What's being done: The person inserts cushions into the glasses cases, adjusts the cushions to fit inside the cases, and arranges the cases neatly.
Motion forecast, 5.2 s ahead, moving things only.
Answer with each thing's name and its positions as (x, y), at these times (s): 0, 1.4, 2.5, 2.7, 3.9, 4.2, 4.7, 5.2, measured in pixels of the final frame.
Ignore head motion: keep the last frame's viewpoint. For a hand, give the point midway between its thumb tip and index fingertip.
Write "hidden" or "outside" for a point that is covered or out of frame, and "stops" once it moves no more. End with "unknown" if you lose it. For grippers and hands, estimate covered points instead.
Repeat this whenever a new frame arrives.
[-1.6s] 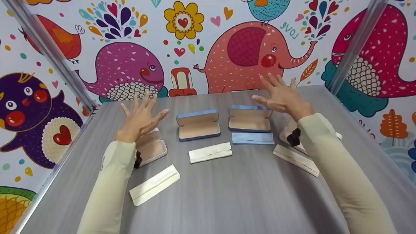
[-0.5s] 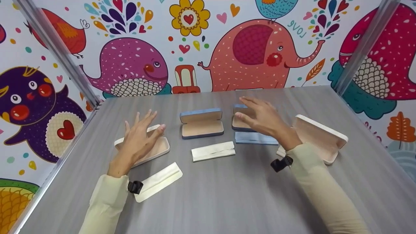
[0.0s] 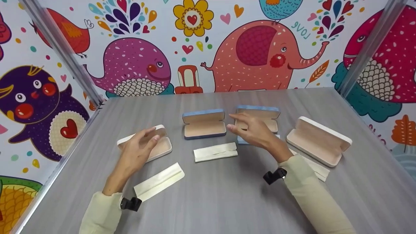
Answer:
folded cream cloth: (159, 182) (159, 182) (160, 182) (159, 183) (155, 170) (151, 165) (148, 156) (146, 153)
left hand: (157, 136) (135, 184) (139, 190) (139, 192) (139, 174) (137, 170) (134, 163) (128, 159)
right hand: (228, 125) (188, 159) (177, 169) (177, 171) (172, 163) (169, 159) (165, 149) (164, 146)

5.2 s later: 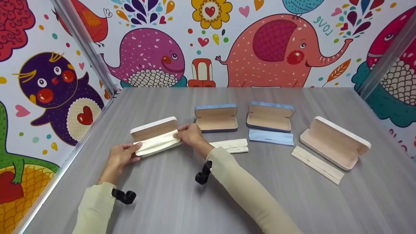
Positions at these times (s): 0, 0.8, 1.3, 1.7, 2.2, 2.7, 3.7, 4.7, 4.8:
left hand: (140, 148) (139, 149) (140, 151) (140, 152) (140, 151) (128, 142) (135, 136) stops
right hand: (175, 137) (176, 137) (177, 138) (178, 138) (178, 137) (177, 124) (174, 123) stops

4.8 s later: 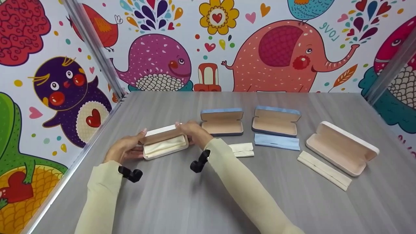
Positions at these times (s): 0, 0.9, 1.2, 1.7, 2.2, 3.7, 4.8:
left hand: (144, 139) (147, 142) (146, 143) (146, 145) (147, 145) (150, 150) (150, 151)
right hand: (180, 129) (179, 132) (178, 133) (178, 136) (178, 137) (182, 136) (182, 136)

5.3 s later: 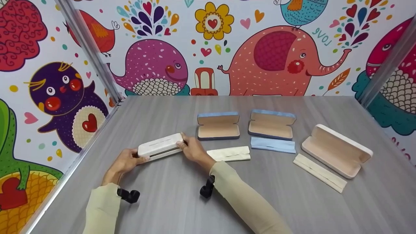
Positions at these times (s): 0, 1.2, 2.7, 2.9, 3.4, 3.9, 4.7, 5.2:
left hand: (147, 159) (147, 162) (141, 154) (140, 150) (155, 143) (176, 145) (203, 144) (207, 145)
right hand: (179, 140) (180, 141) (179, 144) (180, 142) (190, 135) (210, 134) (238, 139) (241, 141)

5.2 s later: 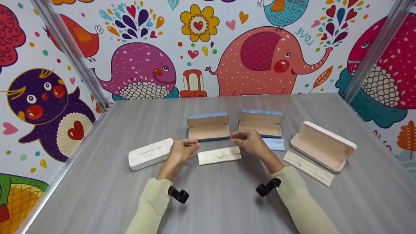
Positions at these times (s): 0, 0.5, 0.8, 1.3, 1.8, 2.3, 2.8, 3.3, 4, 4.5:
folded cream cloth: (219, 155) (219, 155) (220, 155) (220, 155) (220, 156) (216, 153) (217, 155) (216, 151) (212, 143) (210, 135)
left hand: (198, 147) (200, 153) (201, 155) (200, 156) (199, 157) (199, 153) (199, 155) (199, 152) (193, 146) (192, 138)
right hand: (231, 142) (233, 145) (233, 148) (234, 148) (234, 151) (233, 148) (232, 152) (231, 150) (227, 141) (227, 133)

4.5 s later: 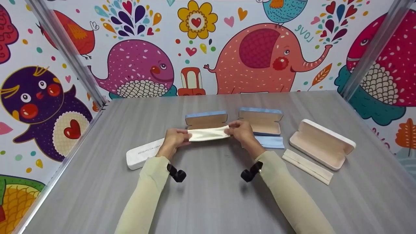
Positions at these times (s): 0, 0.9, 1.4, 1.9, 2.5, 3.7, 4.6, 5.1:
left hand: (190, 137) (189, 133) (188, 134) (188, 134) (188, 135) (187, 120) stops
right hand: (225, 132) (223, 129) (223, 129) (223, 129) (223, 130) (226, 114) (223, 117) (224, 119)

